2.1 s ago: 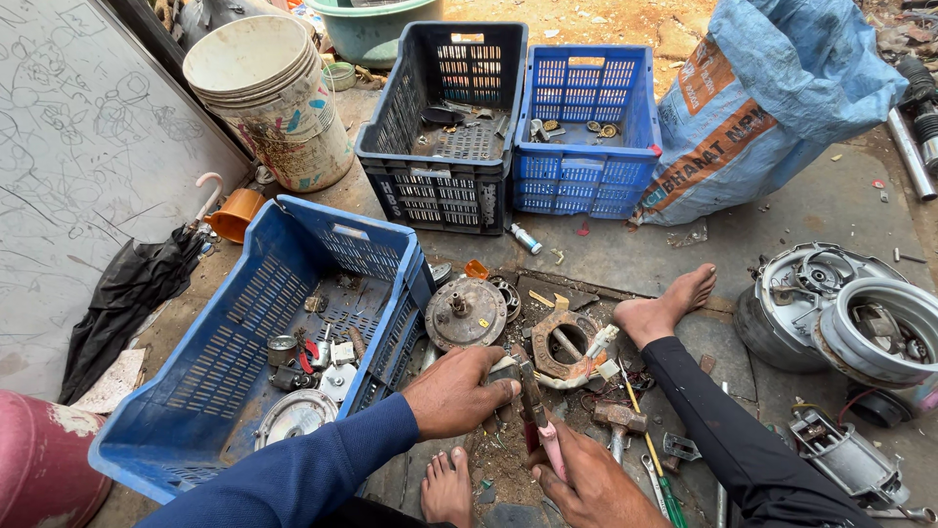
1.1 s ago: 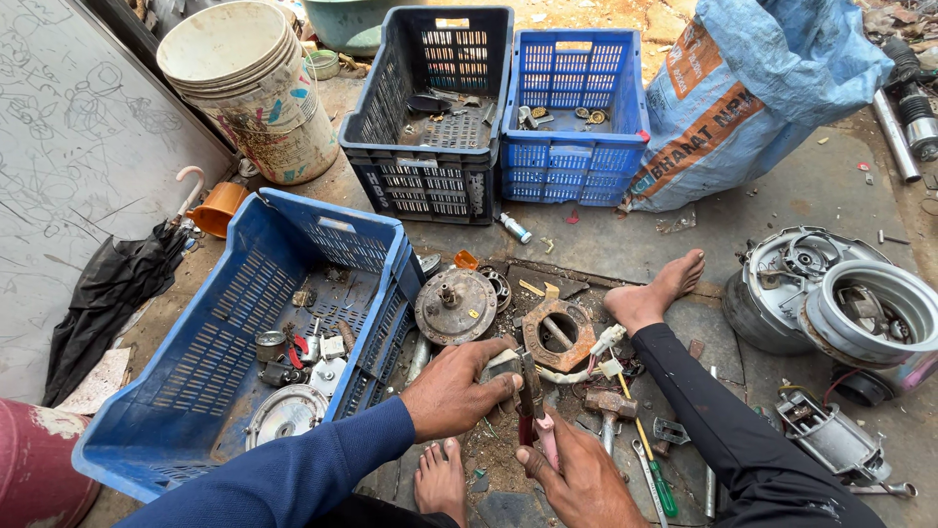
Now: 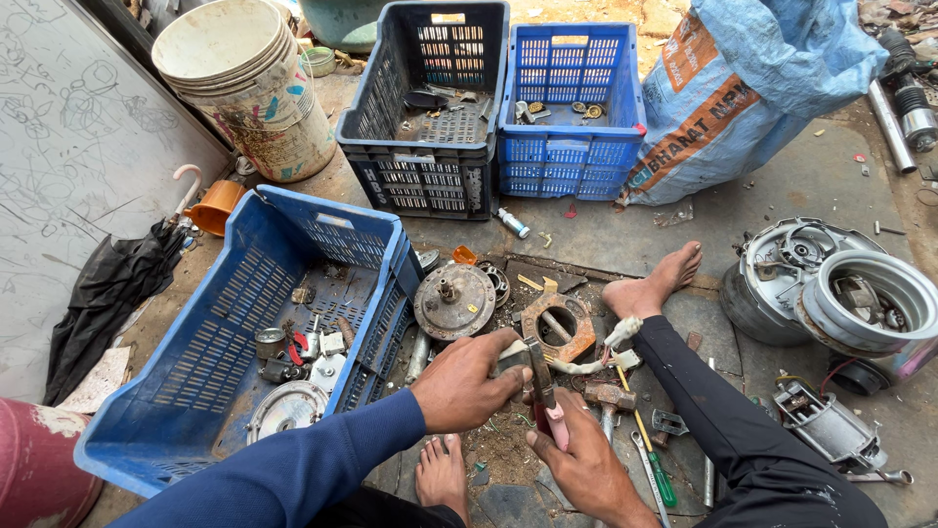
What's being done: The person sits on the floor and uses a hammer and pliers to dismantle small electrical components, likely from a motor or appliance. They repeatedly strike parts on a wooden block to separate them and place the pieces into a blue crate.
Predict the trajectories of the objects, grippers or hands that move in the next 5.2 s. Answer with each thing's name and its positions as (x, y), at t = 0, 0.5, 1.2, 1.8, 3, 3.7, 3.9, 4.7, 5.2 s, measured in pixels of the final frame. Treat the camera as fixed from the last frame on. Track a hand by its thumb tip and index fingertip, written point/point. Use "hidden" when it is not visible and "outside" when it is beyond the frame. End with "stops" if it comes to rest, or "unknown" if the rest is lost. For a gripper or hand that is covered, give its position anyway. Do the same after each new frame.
pink-handled pliers: (548, 402) (553, 399) (552, 411) (554, 404) (556, 388) (570, 383) (572, 387) (566, 393) (559, 388)
grey finned voltage regulator: (511, 361) (527, 363) (526, 377) (524, 371) (525, 368) (533, 361) (530, 356) (546, 364) (542, 364)
white-sleeved wire with plastic connector: (602, 356) (612, 375) (613, 381) (614, 376) (615, 377) (623, 348) (615, 350) (585, 317) (581, 317)
left hand: (526, 375)/(515, 369) (537, 382)/(529, 358) (531, 394)/(525, 356) (546, 394)/(526, 363) (520, 357)/(539, 354) (549, 375)/(546, 340) (546, 384)/(533, 326) (538, 396)/(549, 342) (533, 395)/(549, 341)
right hand: (528, 436)/(534, 411) (525, 425)/(534, 410) (528, 443)/(532, 412) (536, 431)/(544, 404) (535, 399)/(543, 378) (552, 422)/(552, 369) (558, 426)/(561, 369) (553, 446)/(547, 412) (547, 438)/(551, 407)

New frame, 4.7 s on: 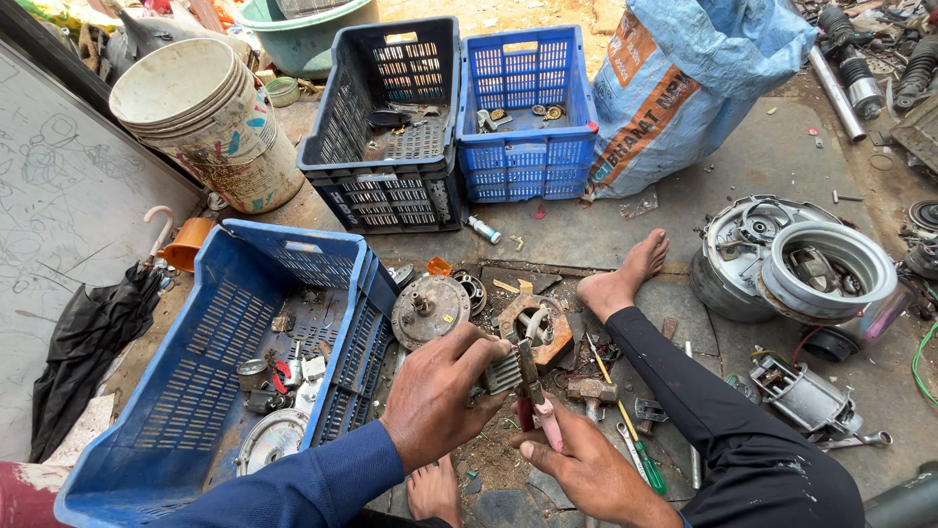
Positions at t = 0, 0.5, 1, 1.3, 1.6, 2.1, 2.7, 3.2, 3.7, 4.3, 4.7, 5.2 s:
pink-handled pliers: (535, 397) (526, 392) (525, 394) (520, 394) (521, 395) (532, 394) (528, 398) (537, 457) (526, 500) (548, 511) (566, 519) outside
grey finned voltage regulator: (503, 371) (497, 370) (493, 370) (482, 362) (488, 353) (500, 364) (474, 361) (451, 354) (468, 403) (479, 371) (483, 372) (542, 401)
white-sleeved wire with plastic connector: (536, 321) (531, 321) (529, 323) (527, 321) (527, 315) (531, 333) hidden hidden hidden (538, 365) (547, 371) (814, 472)
left hand: (499, 404)/(502, 349) (494, 403)/(501, 348) (502, 395)/(498, 347) (531, 383)/(490, 316) (535, 358)/(503, 341) (525, 408)/(537, 308) (481, 406)/(538, 337) (473, 385)/(502, 347) (495, 440)/(513, 430) (520, 394)/(533, 373) (524, 391)/(541, 379) (621, 456)/(614, 421)
right hand: (525, 451)/(518, 418) (519, 445)/(522, 413) (521, 443)/(524, 395) (524, 427)/(525, 387) (500, 432)/(516, 388) (495, 416)/(501, 404) (485, 441)/(506, 441) (539, 490)/(519, 472) (650, 232)/(663, 243) (646, 229)/(660, 236) (641, 240)/(646, 235) (765, 517)/(740, 495)

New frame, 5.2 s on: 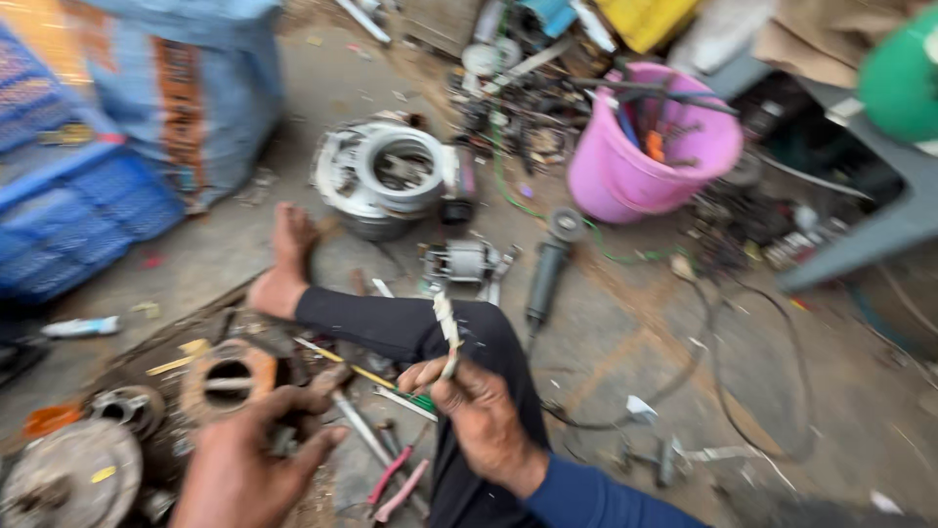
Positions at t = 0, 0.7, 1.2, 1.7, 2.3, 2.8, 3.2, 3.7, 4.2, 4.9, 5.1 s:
grey finned voltage regulator: (290, 430) (565, 414) (733, 405) (558, 334) (347, 413) (171, 218) (123, 201) (54, 177) stops
white-sleeved wire with plastic connector: (447, 330) (752, 443) (842, 439) (842, 439) hidden hidden hidden hidden hidden hidden hidden
left hand: (335, 439)/(316, 414) (330, 408)/(318, 402) unknown
right hand: (439, 389)/(424, 386) (673, 496)/(666, 496) (747, 407)/(745, 422) (583, 344)/(582, 326) (315, 447)/(291, 394) (213, 290)/(210, 272) (316, 302)/(314, 290) (264, 466)/(266, 447) outside outside outside

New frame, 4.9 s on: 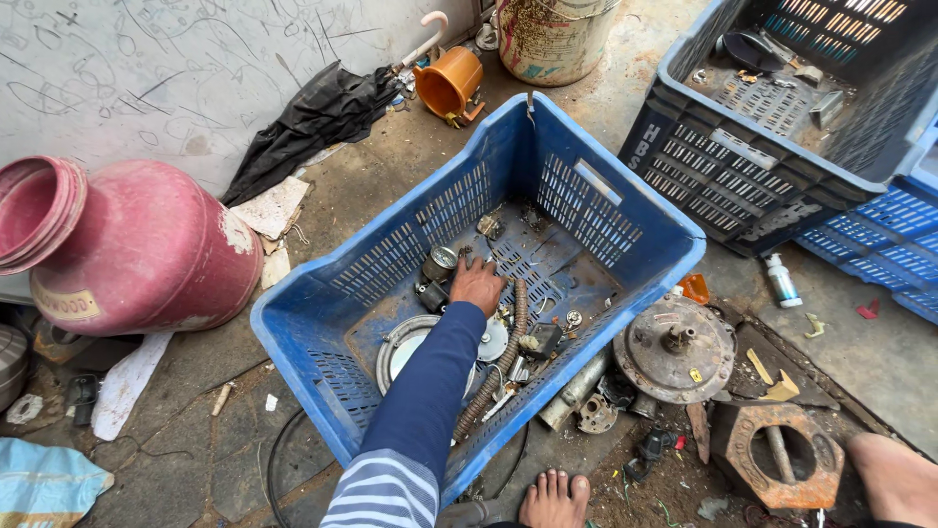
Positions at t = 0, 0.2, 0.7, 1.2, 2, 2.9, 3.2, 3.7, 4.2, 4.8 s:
small metal roller with bolt: (496, 270) (498, 270) (659, 407) outside outside outside outside outside outside outside
left hand: (492, 291)/(500, 286) (497, 281)/(506, 278) (634, 408)/(628, 395) outside outside outside outside outside outside outside
right hand: (536, 472)/(547, 465) (538, 472)/(547, 464) outside/(674, 501) outside outside outside outside outside outside outside

